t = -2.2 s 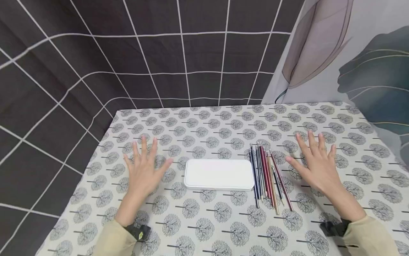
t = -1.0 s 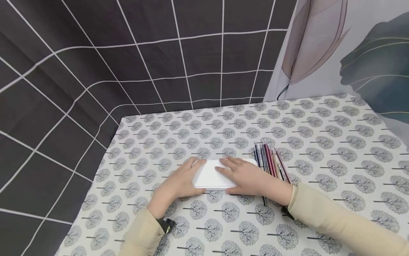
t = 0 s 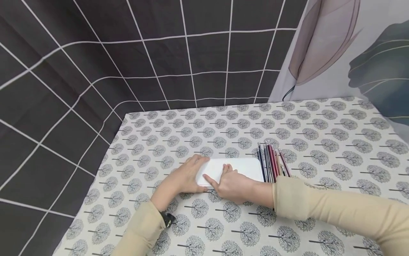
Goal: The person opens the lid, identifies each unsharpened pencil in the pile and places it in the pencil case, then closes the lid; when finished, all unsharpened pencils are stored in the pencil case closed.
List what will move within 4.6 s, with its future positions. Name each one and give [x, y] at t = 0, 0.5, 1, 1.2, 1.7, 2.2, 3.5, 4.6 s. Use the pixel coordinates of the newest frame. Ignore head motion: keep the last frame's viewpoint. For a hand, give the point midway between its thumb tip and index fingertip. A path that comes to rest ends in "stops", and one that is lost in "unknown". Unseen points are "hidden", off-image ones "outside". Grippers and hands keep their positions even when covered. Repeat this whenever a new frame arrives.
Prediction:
white plastic pencil case: [229, 173] [228, 174] [227, 173] [227, 166] [228, 162] stops
dark blue pencil: [263, 174] [263, 174] [263, 174] [263, 174] [263, 174] [263, 174] [266, 171] [234, 158]
left hand: [210, 175] [210, 175] [200, 169] [200, 169] [203, 174] stops
right hand: [216, 186] [221, 185] [237, 157] [238, 140] [246, 129] [268, 153] [271, 154] [244, 166]

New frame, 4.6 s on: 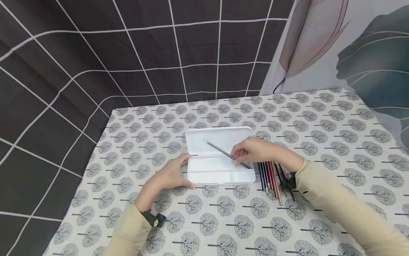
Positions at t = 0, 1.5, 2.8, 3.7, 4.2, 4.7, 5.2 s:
dark blue pencil: [227, 154] [221, 169] [221, 169] [221, 169] [221, 169] hidden hidden
dark blue pencil: [261, 167] [261, 167] [262, 147] [239, 148] [220, 167] stops
right hand: [236, 161] [260, 155] [265, 146] [243, 154] [238, 167] [249, 164] [270, 155]

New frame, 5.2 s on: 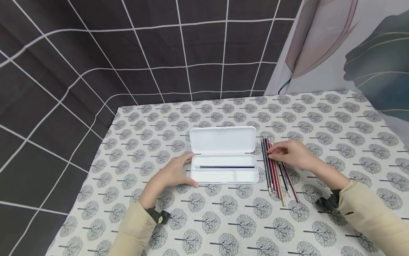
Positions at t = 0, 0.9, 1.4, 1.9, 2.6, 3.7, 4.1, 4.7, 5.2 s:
red pencil: [270, 165] [270, 165] [271, 164] [268, 161] [262, 133] [223, 161] [224, 166] stops
right hand: [273, 156] [268, 158] [271, 156] [270, 158] [265, 134] [236, 165] [240, 166] [270, 163] [277, 167]

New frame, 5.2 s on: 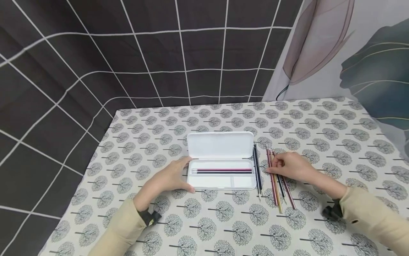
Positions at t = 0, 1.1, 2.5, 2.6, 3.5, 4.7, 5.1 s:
red pencil: [272, 176] [267, 147] [221, 166] stops
gold pencil: [277, 185] [277, 185] [277, 185] [277, 185] [277, 185] [273, 172] [268, 148]
right hand: [274, 172] [269, 145] [241, 167] [243, 167] [276, 168] [272, 160] [270, 137]

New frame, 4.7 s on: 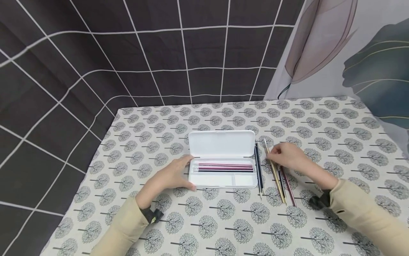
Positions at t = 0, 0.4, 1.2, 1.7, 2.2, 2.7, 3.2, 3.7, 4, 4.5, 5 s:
gold pencil: [274, 171] [269, 147] [238, 150] [222, 169] stops
red pencil: [285, 177] [285, 177] [285, 177] [285, 177] [285, 177] [285, 177] [286, 178] [281, 177] [282, 177] [271, 142] [237, 146]
right hand: [274, 159] [272, 136] [241, 153] [239, 171] [247, 169] [276, 164] [289, 177] [285, 184] [284, 182] [273, 154] [244, 159]

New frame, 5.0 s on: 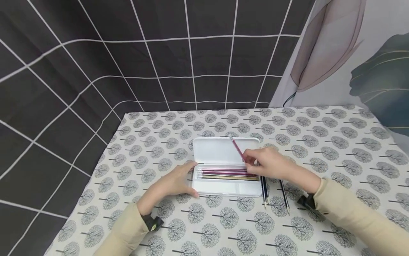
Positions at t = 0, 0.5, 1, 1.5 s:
red pencil: [241, 153] [226, 171] stops
left hand: [202, 180] [194, 163] [198, 140] [202, 141]
right hand: [248, 166] [242, 176] [240, 178] [250, 146]

